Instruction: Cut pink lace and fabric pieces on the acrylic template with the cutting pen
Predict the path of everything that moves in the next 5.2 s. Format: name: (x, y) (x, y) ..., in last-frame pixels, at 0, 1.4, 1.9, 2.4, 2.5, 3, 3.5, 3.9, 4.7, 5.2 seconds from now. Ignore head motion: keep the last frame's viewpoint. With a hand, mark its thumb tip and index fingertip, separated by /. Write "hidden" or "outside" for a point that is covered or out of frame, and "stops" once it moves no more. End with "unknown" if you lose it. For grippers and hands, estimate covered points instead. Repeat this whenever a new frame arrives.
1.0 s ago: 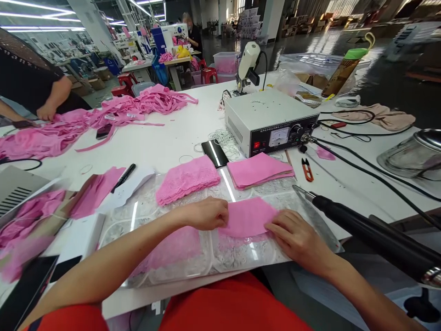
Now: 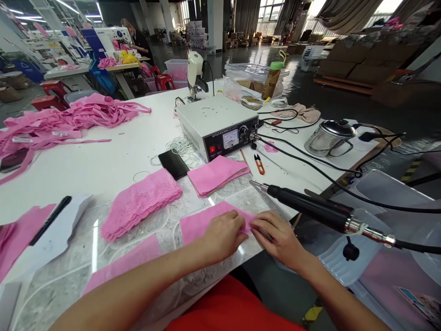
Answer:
pink sheer fabric piece: (212, 221) (234, 222) (234, 222) (234, 222) (234, 222) (234, 222) (234, 222) (234, 222) (224, 230) (220, 230)
pink sheer fabric piece: hidden (189, 235) (132, 280) (127, 294) (125, 298) (121, 300) (124, 298) (123, 294) (131, 286) (131, 286)
left hand: (245, 235)/(241, 233) (165, 224)/(163, 231) outside (118, 278)/(137, 274) (135, 264)/(158, 258) (152, 265)/(154, 271) (146, 263)/(149, 269) (142, 255)/(147, 261) (159, 256)/(178, 247) (170, 253)/(182, 243)
right hand: (255, 228)/(249, 226) (193, 258)/(200, 249) (153, 283)/(145, 296) (160, 277)/(144, 289) (158, 279)/(142, 291) (164, 280)/(143, 287) (155, 272)/(168, 280) (159, 269)/(169, 280) (181, 227)/(179, 231) (182, 219)/(181, 223)

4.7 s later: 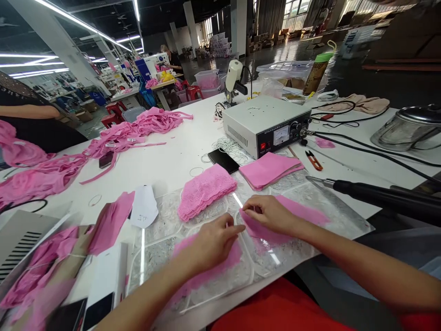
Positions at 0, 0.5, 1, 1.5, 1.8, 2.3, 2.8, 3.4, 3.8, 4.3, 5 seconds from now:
white paper pattern: (143, 206) (143, 206) (143, 206) (143, 206) (143, 206) (159, 203) (154, 218) (157, 221) (153, 217) (153, 210) (153, 210)
left hand: (231, 234)/(245, 229) (240, 233)/(247, 227) (249, 220)/(244, 227) (248, 225)/(245, 231) (190, 202)/(192, 209) (156, 222)/(168, 211) (165, 228)/(174, 217) (157, 235)/(176, 222) (162, 229)/(173, 218) (236, 229)/(243, 224) (259, 233)/(260, 237)
right hand: (246, 212)/(243, 216) (243, 206)/(243, 210) (247, 204)/(245, 207) (248, 206)/(247, 209) (244, 209)/(243, 211) (248, 203)/(248, 204) (205, 217)/(192, 217) (187, 209)/(182, 211) (193, 206)/(184, 202) (309, 204)/(299, 206) (329, 212)/(323, 212)

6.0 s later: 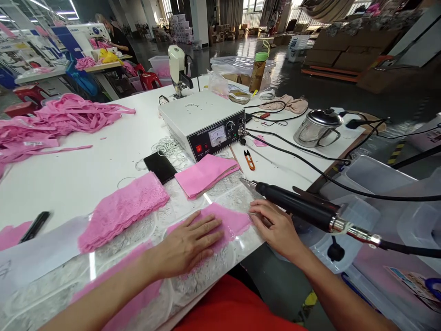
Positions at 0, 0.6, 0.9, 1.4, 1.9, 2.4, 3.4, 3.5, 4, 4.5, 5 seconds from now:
black cutting pen: (298, 205) (298, 205) (298, 205) (298, 205) (294, 198) (343, 211) (356, 226) (354, 226) (353, 224) (342, 235) (299, 242)
left hand: (212, 252)/(227, 234) (230, 244)/(242, 223) (231, 245)/(244, 222) unknown
right hand: (254, 215)/(249, 216) (258, 225)/(249, 220) (259, 225)/(250, 219) (262, 222)/(256, 217) (275, 196)/(288, 180) (333, 198)/(319, 187) (334, 217)/(318, 211) (333, 217)/(317, 210) (331, 215)/(316, 209) (359, 231)/(328, 209) (323, 236)/(292, 217)

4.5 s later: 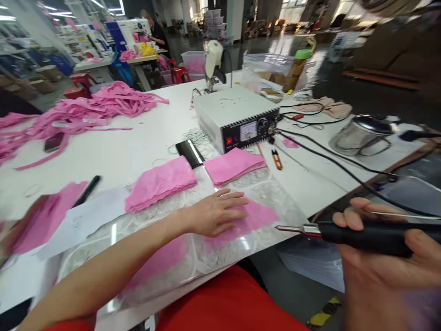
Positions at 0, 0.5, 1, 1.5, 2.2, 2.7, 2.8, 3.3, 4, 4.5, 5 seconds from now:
black cutting pen: (382, 237) (329, 237) (305, 246) (270, 256) (265, 256) (261, 257) (259, 256) (240, 245) (225, 251) (224, 252) (220, 250)
left hand: (236, 228)/(247, 219) (207, 242)/(206, 244) (190, 238)/(215, 237) (195, 240)/(216, 239) (196, 241)/(216, 242) (192, 240)/(213, 236) (184, 239)/(205, 231) (150, 294)/(167, 268) (139, 297)/(156, 271) (138, 302)/(154, 273) (139, 305)/(154, 274)
right hand: (406, 234)/(370, 208) (361, 233)/(327, 212) (317, 244)/(290, 223) (266, 260)/(247, 239) (256, 259)/(240, 241) (250, 258)/(238, 247) (253, 256)/(240, 243) (230, 242)/(218, 228) (217, 252)/(204, 237) (218, 253)/(205, 237) (214, 253)/(202, 238)

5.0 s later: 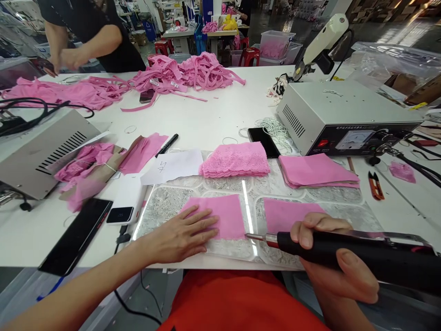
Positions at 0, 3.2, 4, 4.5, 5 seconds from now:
black cutting pen: (360, 255) hidden (204, 237) (209, 234) (258, 187)
left hand: (203, 248)/(220, 232) (196, 220)/(203, 215) (197, 221)/(204, 215) (195, 220)/(203, 214) (189, 226)/(202, 220)

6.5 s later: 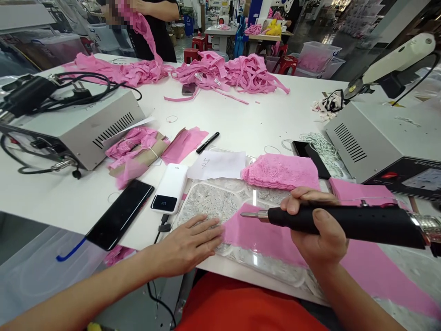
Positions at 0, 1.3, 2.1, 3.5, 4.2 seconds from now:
black cutting pen: (345, 222) outside outside (404, 227) (384, 219)
left hand: (212, 252)/(225, 241) (230, 246)/(246, 243) (217, 243)/(238, 241) (215, 246)/(230, 239) (216, 249)/(228, 240)
right hand: (314, 209)/(306, 201) (424, 231)/(413, 218) (409, 226)/(398, 220) (367, 213)/(356, 206) (340, 205)/(334, 200)

